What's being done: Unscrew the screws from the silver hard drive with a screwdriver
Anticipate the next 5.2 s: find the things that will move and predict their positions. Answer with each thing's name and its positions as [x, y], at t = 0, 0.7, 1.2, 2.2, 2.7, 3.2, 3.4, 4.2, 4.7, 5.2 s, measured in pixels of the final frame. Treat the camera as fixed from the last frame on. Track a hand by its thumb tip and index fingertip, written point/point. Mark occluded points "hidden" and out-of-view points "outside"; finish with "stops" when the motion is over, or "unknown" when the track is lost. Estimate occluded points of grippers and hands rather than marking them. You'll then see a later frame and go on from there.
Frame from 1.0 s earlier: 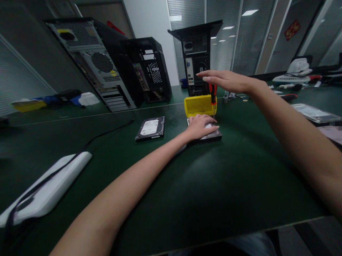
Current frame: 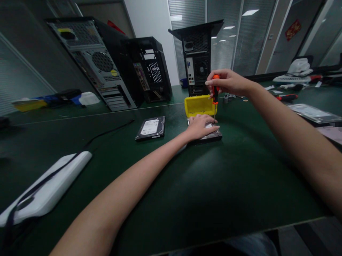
right hand: [207, 84]/[208, 86] [208, 79]/[209, 84] [204, 85]/[206, 86] [206, 84]/[207, 85] [204, 82]/[204, 86] [205, 77]/[205, 86] [205, 80]/[209, 85] [204, 77]/[207, 86] [209, 71]/[207, 87] [208, 78]/[207, 85]

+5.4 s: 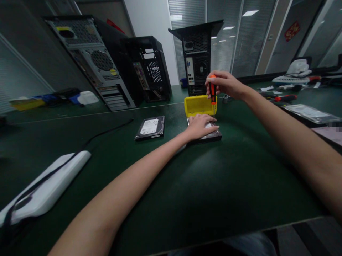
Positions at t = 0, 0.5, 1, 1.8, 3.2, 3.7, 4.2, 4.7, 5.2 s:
right hand: [208, 80]/[207, 83] [208, 82]/[209, 83] [201, 80]/[202, 85] [204, 85]/[202, 84] [219, 72]/[218, 80] [214, 76]/[210, 80] [211, 74]/[210, 84] [211, 77]/[210, 83] [217, 69]/[213, 82]

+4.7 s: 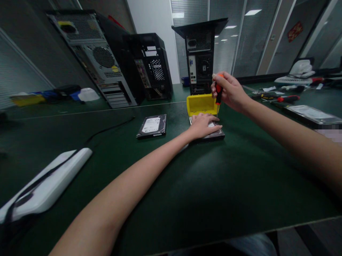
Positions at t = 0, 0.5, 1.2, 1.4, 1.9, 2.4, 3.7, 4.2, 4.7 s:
orange and black screwdriver: [219, 95] [220, 95] [225, 94] [225, 94] [223, 94] [222, 94] [224, 93] [224, 91] [223, 90]
right hand: [216, 75]/[215, 81] [223, 67]/[218, 81] [225, 75]/[225, 79] [225, 76]/[226, 80] [231, 65]/[221, 80] [223, 74]/[221, 80] [223, 77]/[223, 79] [220, 77]/[222, 78] [217, 78]/[221, 78]

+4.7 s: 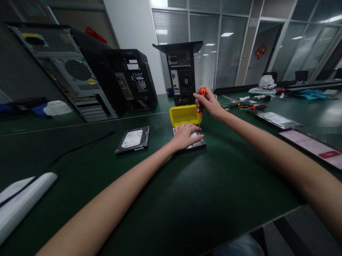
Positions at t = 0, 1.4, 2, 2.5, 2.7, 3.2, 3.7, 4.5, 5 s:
orange and black screwdriver: [201, 105] [203, 105] [202, 107] [209, 108] [217, 112] [216, 128] [212, 128] [211, 132] [215, 134]
left hand: [203, 136]/[202, 131] [203, 135]/[201, 130] [169, 136]/[169, 133] [172, 153]/[176, 145] [171, 157]/[173, 155] [173, 169]/[169, 172] [171, 169]/[168, 173] [167, 174]/[169, 174] unknown
right hand: [195, 96]/[199, 95] [201, 90]/[197, 88] [197, 101]/[197, 92] [206, 102]/[209, 91] [217, 105]/[223, 99] [218, 131]/[229, 133] [216, 132]/[217, 134] [214, 135]/[214, 134] [219, 135]/[220, 138]

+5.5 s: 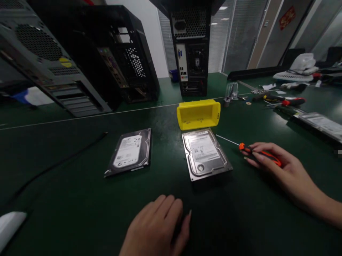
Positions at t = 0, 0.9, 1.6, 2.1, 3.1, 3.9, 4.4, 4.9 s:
orange and black screwdriver: [248, 149] [263, 153] [254, 143] [253, 145] [252, 147] stops
left hand: [183, 217]/[181, 220] [201, 215]/[187, 227] [195, 188]/[186, 190] [188, 166]/[190, 159] [186, 154]/[187, 149] [189, 157]/[192, 152] [189, 156]/[188, 152] [194, 153]/[187, 162]
right hand: [257, 155]/[253, 152] [265, 156]/[261, 150] [266, 143]/[264, 130] [262, 143]/[261, 131] [262, 145]/[258, 133] [262, 146]/[257, 135] [262, 146]/[258, 136] [259, 147]/[255, 137]

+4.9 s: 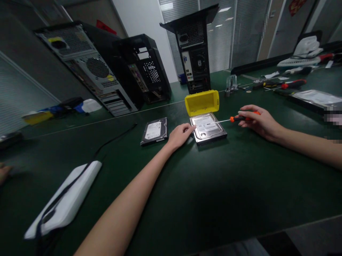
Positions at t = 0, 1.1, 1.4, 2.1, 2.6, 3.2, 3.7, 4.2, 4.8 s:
left hand: [195, 126]/[191, 135] [188, 122]/[189, 126] [188, 124]/[189, 126] [186, 135]/[187, 134] [187, 135]/[188, 134] [188, 135]/[191, 135] [188, 135]/[192, 132] [188, 135]/[190, 134] [187, 133]/[188, 131]

